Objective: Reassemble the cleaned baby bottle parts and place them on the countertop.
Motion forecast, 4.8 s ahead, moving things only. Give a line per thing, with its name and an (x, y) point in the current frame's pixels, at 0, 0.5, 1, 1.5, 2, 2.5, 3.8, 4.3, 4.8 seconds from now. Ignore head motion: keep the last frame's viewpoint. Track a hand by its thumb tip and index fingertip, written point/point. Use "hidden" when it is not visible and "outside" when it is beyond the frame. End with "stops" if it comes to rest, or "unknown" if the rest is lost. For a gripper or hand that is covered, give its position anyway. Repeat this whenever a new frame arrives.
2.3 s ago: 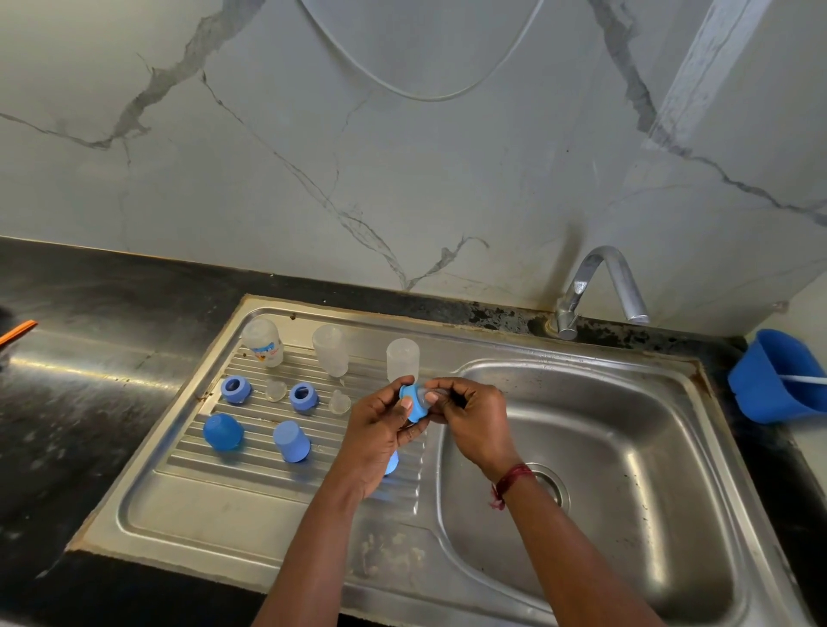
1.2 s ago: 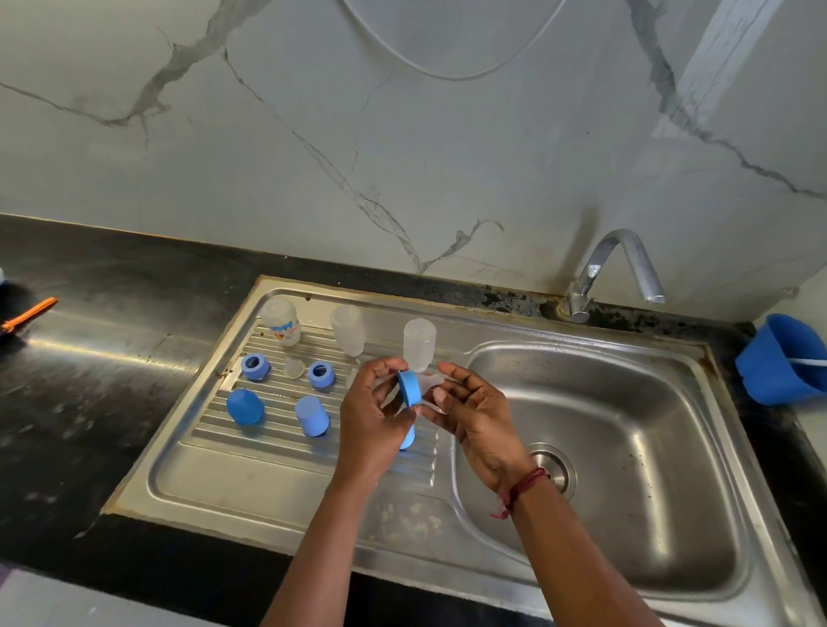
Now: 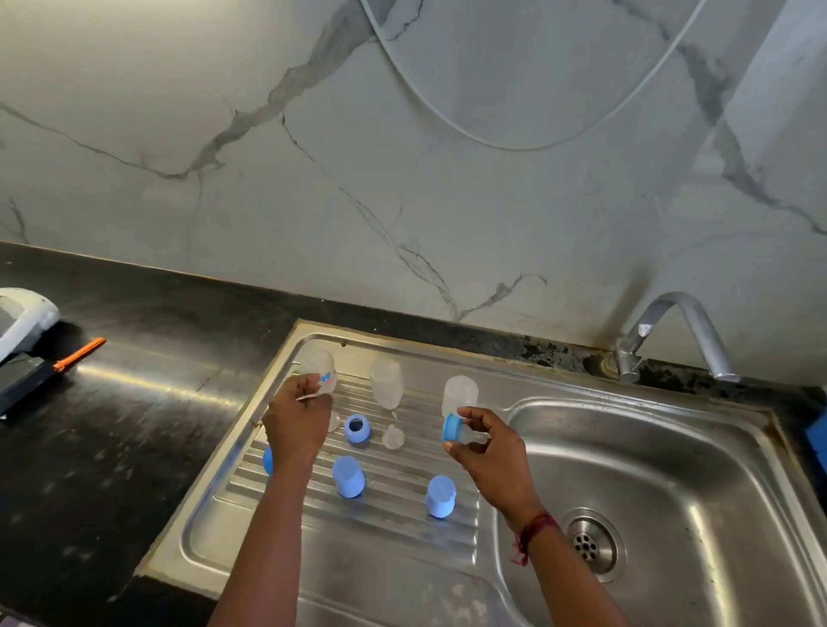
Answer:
bright blue collar ring with nipple: (454, 428) (423, 421) (426, 404) (452, 428) (486, 441) (486, 450) (484, 442) stops
small printed baby bottle: (319, 370) (323, 360) (319, 356) (402, 424) (440, 431) stops
left hand: (325, 395)/(318, 383) (345, 372)/(322, 338) (325, 350)/(301, 331) (388, 427)/(378, 397) (430, 436)/(421, 400) (436, 454)/(428, 410) (434, 451)/(423, 409) stops
right hand: (445, 443)/(456, 411) (418, 435)/(424, 410) (421, 423)/(427, 390) (448, 450)/(452, 413) (482, 455)/(486, 421) (494, 423)/(478, 458) (497, 421)/(486, 409) (484, 433)/(476, 426) (480, 451)/(483, 417)

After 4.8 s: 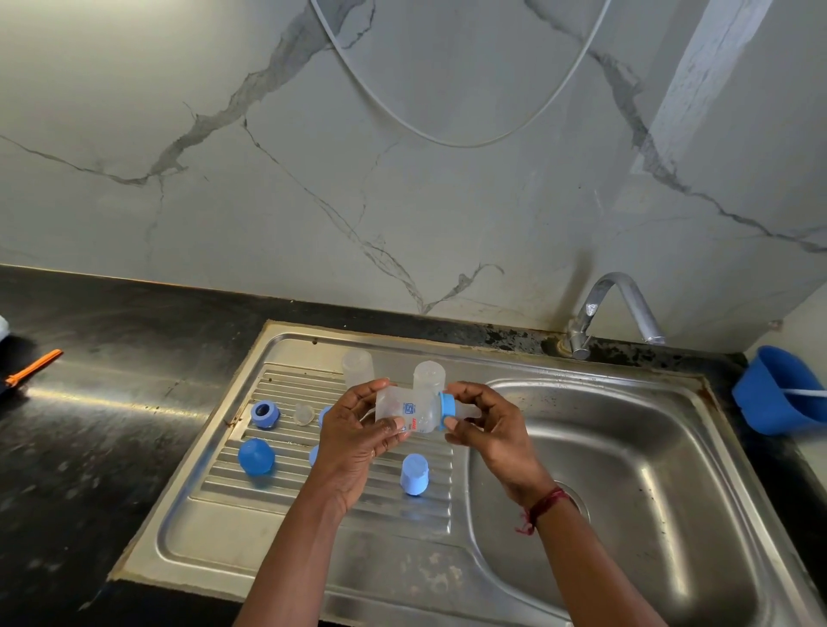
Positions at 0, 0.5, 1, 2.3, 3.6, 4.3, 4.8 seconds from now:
bright blue collar ring with nipple: (447, 411) (442, 415) (431, 413) (205, 425) (351, 401) stops
small printed baby bottle: (407, 410) (404, 415) (393, 416) (197, 452) (321, 417) (334, 418) (331, 416)
bright blue dome cap: (256, 456) (256, 456) (256, 456) (241, 463) (379, 381) (369, 389) (366, 389)
left hand: (402, 426)/(389, 388) (399, 431)/(385, 392) (391, 433)/(372, 397) (229, 443)/(199, 431) (345, 427)/(323, 392) (351, 420)/(328, 390) (349, 417)/(326, 389)
right hand: (446, 420)/(447, 389) (444, 405)/(437, 404) (436, 406)/(427, 400) (255, 450)/(251, 446) (393, 369)/(383, 373) (384, 376)/(377, 371) (378, 377)/(372, 371)

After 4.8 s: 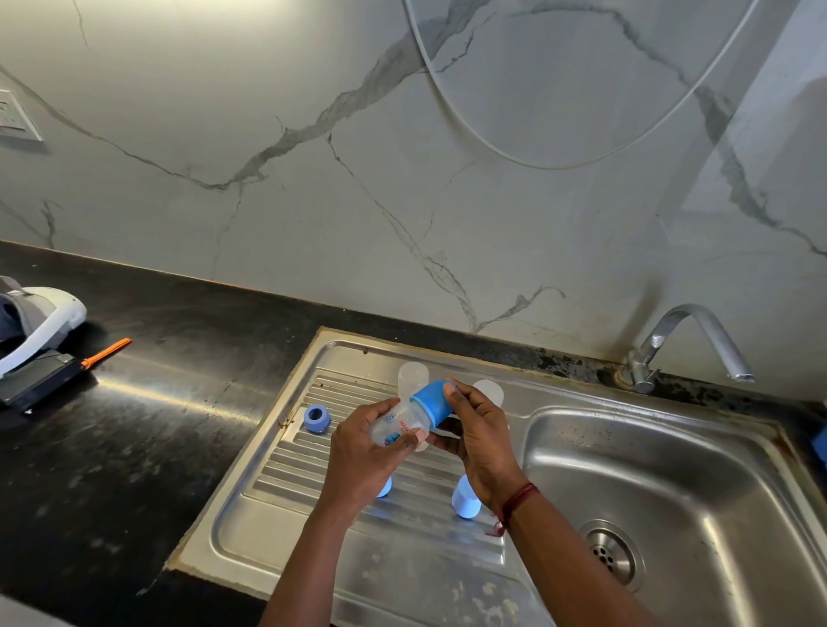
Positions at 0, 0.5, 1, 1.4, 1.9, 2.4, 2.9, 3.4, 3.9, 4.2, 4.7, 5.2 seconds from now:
bright blue collar ring with nipple: (423, 411) (423, 407) (423, 406) (399, 393) (326, 361) (290, 334) (276, 320) stops
small printed baby bottle: (398, 425) (401, 423) (404, 422) (378, 417) (318, 385) (291, 348) (279, 334) (286, 334) stops
bright blue dome cap: (435, 401) (436, 396) (435, 393) (411, 380) (332, 346) (289, 321) (274, 307) stops
left hand: (417, 428)/(393, 398) (423, 426)/(395, 398) (428, 424)/(396, 395) (398, 419)/(375, 389) (281, 390)/(264, 367) (258, 357)/(245, 341) (242, 352)/(235, 339) (273, 350)/(270, 337) (366, 407)/(365, 389) (386, 417)/(389, 401) (364, 419)/(366, 410) (387, 419)/(385, 401)
right hand: (448, 390)/(439, 384) (442, 392)/(439, 380) (436, 391)/(437, 377) (397, 401)/(400, 391) (315, 373)/(337, 344) (283, 345)/(297, 317) (270, 329)/(284, 305) (310, 337)/(309, 317) (392, 408)/(388, 403) (465, 424)/(454, 417) (449, 433)/(445, 422) (419, 426)/(419, 424)

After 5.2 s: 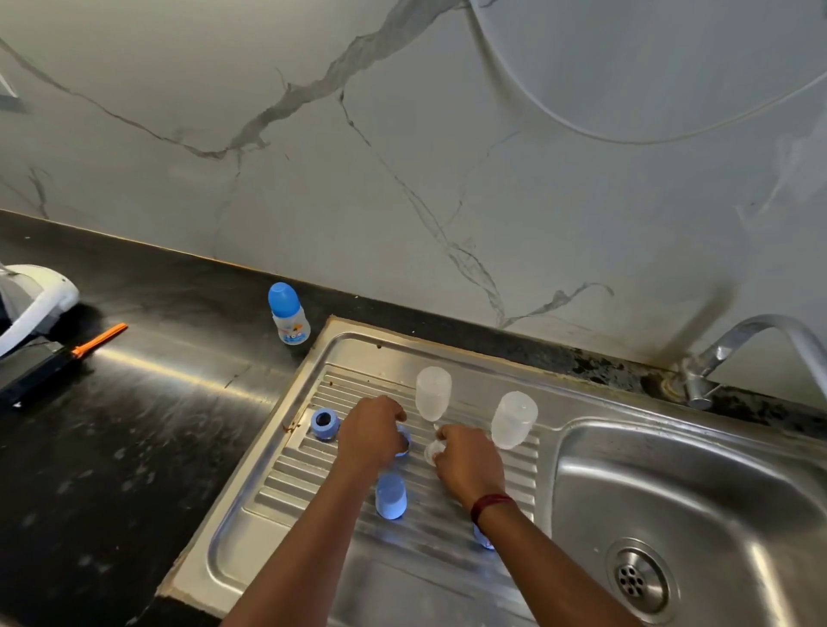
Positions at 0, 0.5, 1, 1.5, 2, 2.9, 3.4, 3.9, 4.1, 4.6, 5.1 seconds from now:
periwinkle collar ring: (402, 442) (406, 418) (445, 426) (461, 445) (465, 449) (469, 457) (474, 456) (473, 461) (476, 465) (473, 463) (472, 460)
clear silicone nipple: (434, 451) (444, 452) (481, 452) (482, 456) (482, 459) (470, 459) (474, 457) (472, 462) (475, 466) (473, 464) (472, 461)
left hand: (403, 431)/(401, 409) (413, 418)/(393, 408) (437, 421)/(445, 416) (447, 433)/(465, 439) (451, 433)/(472, 441) (451, 440)/(476, 451) (475, 456)/(484, 454) (463, 458)/(477, 454) (468, 459)/(480, 455) (477, 471)/(463, 449) (468, 461)/(469, 454)
right hand: (440, 443)/(438, 438) (449, 442)/(454, 447) (471, 464)/(476, 443) (472, 464)/(483, 442) (488, 455)/(480, 447) (477, 455)/(476, 447) (487, 447)/(481, 436) (488, 456)/(472, 447) (494, 463)/(473, 452) (477, 479)/(479, 457) (477, 464)/(482, 455)

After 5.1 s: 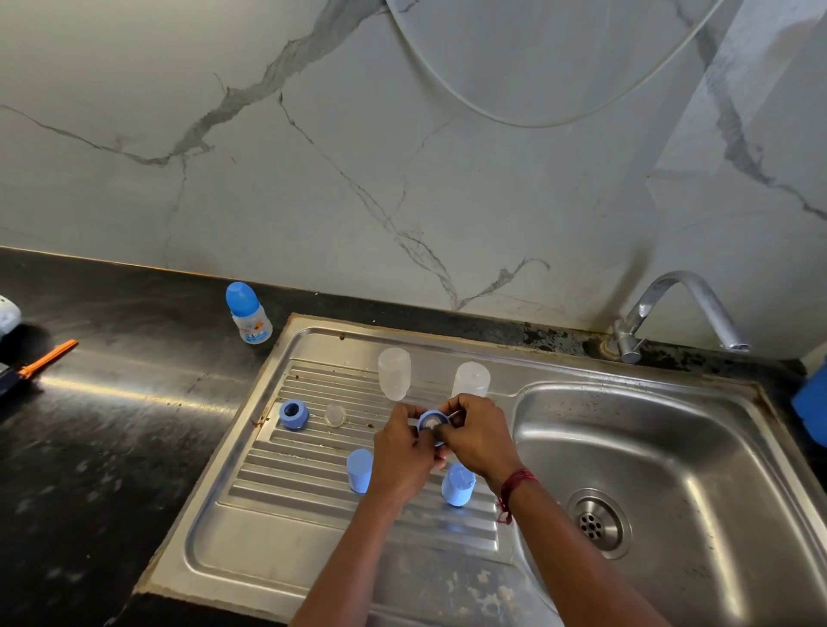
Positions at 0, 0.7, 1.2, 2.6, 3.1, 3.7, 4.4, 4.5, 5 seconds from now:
periwinkle collar ring: (433, 425) (428, 420) (432, 422) (403, 421) (352, 397) (345, 395) (383, 400) (388, 402) (401, 408)
clear silicone nipple: (433, 427) (428, 423) (432, 424) hidden (333, 397) hidden hidden hidden (381, 407)
frosted plain baby bottle: (394, 374) (394, 374) (394, 374) (394, 374) (394, 374) (390, 377) (434, 393) (438, 394) (445, 407)
left hand: (429, 425)/(428, 419) (421, 417)/(424, 413) (425, 417)/(430, 412) (412, 406)/(400, 412) (355, 391)/(340, 380) (349, 392)/(337, 379) (374, 389)/(379, 387) (380, 390)/(386, 389) (405, 404)/(400, 391)
right hand: (437, 427)/(441, 419) (437, 418)/(429, 425) (441, 418)/(430, 420) (403, 437)/(406, 402) (411, 380)/(399, 345) (398, 384)/(388, 347) (454, 418)/(454, 369) (457, 419)/(456, 370) (459, 410)/(462, 388)

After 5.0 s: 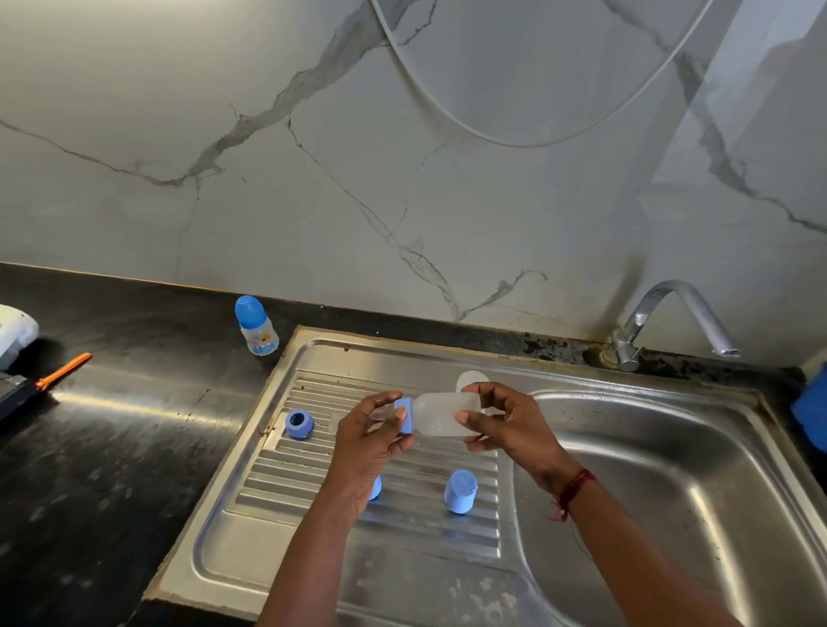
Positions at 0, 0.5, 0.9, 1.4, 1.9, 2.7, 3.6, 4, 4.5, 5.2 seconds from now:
periwinkle collar ring: (403, 415) (414, 414) (401, 412) (407, 413) (405, 413) (344, 404) (300, 400) (309, 408) (389, 411) (409, 424)
clear silicone nipple: (384, 414) (395, 413) (383, 411) (387, 410) (387, 411) (339, 386) (294, 383) (306, 392) (401, 395) hidden
frosted plain baby bottle: (446, 414) (457, 419) (444, 414) (449, 420) (448, 417) (371, 438) (314, 445) (324, 455) (366, 441) (382, 446)
periwinkle flat-top cap: (375, 487) (375, 487) (375, 487) (375, 487) (375, 487) (375, 487) (368, 476) (377, 461) (445, 382) (433, 406)
left hand: (406, 411)/(401, 398) (418, 428)/(413, 401) (405, 415)/(400, 396) (411, 420)/(407, 393) (407, 418)/(406, 394) (363, 398)/(353, 399) (302, 392)/(309, 407) (325, 412)/(324, 414) (391, 437)/(375, 406) (411, 450)/(398, 414)
right hand: (459, 416)/(462, 395) (479, 382)/(465, 418) (451, 401)/(460, 371) (456, 406)/(460, 410) (439, 443)/(450, 394) (355, 462)/(379, 428) (361, 478)/(360, 436) (370, 466)/(370, 441) (452, 379)/(454, 363) (440, 396)/(438, 380)

